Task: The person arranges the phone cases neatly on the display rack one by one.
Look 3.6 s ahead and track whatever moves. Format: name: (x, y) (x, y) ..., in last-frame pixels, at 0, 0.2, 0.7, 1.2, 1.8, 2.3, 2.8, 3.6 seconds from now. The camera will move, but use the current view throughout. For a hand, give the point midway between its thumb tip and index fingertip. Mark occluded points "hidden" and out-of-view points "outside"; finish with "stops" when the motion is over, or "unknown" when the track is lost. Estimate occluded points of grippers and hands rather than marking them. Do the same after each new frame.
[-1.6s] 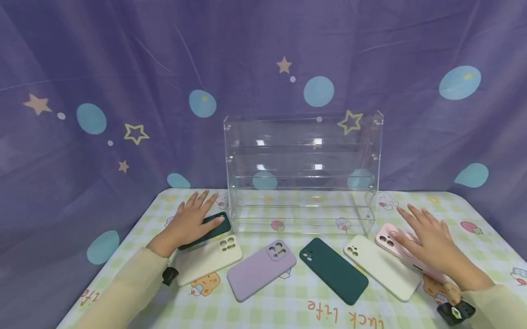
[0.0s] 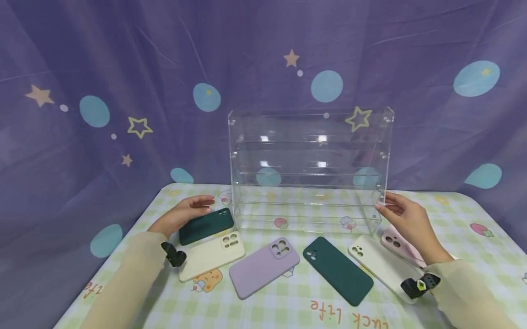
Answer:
dark green phone case: (207, 227) (207, 227) (207, 227) (208, 227) (207, 225) (206, 226) (198, 223) (222, 181)
left hand: (206, 204) (208, 208) (211, 213) (214, 218) (216, 217) (215, 211) (203, 202) (225, 158)

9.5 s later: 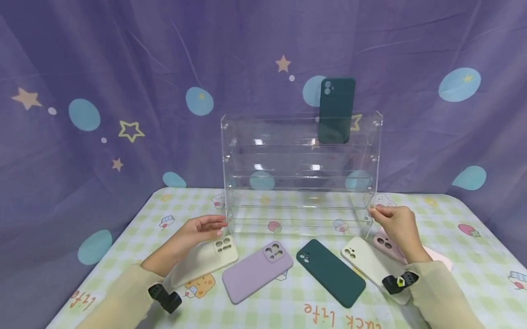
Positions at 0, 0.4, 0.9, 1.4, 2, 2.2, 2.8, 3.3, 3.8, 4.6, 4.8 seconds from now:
cream phone case: (206, 261) (206, 261) (206, 261) (206, 262) (207, 261) (206, 260) (195, 251) (210, 267) (210, 266) (203, 258) (200, 254)
left hand: (218, 225) (212, 236) (217, 241) (219, 247) (220, 240) (219, 238) (205, 214) (213, 233) (216, 244) (206, 234) (205, 229)

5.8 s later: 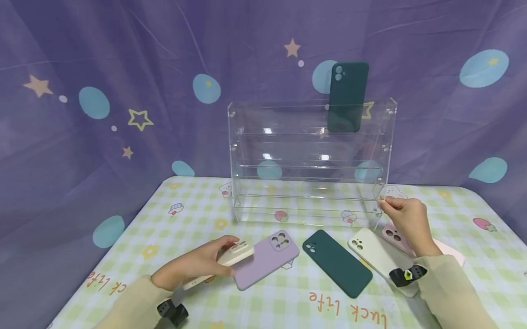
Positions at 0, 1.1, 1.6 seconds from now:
cream phone case: (217, 265) (224, 266) (246, 212)
left hand: (232, 253) (227, 239) (234, 192)

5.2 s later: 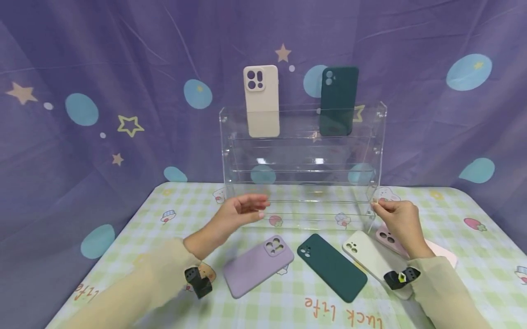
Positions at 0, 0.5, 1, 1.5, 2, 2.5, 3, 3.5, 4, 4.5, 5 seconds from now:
lavender phone case: (259, 266) (259, 266) (260, 267) (260, 267) (260, 267) (253, 271) (244, 261) (244, 217) (252, 163) (254, 123) (253, 99)
left hand: (260, 205) (266, 242) (268, 249) (269, 251) (270, 248) (264, 242) (255, 229) (246, 185) (242, 132) (237, 91) (233, 70)

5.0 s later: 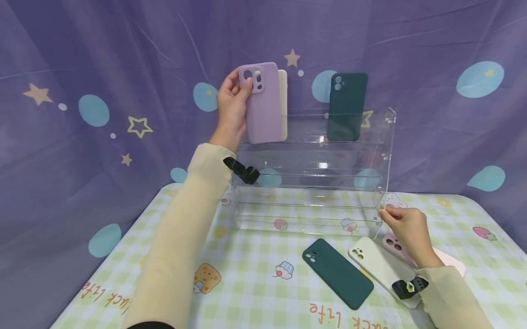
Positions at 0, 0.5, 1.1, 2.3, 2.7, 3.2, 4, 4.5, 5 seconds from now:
lavender phone case: (262, 103) (267, 113) (268, 124) (266, 142) stops
left hand: (243, 74) (249, 84) (251, 97) (246, 122) (245, 124) (243, 126) (219, 172) (226, 189) (228, 194)
right hand: (375, 209) (375, 209) (375, 209) (374, 209) (375, 209) (375, 209) (376, 203) (322, 244) (310, 249)

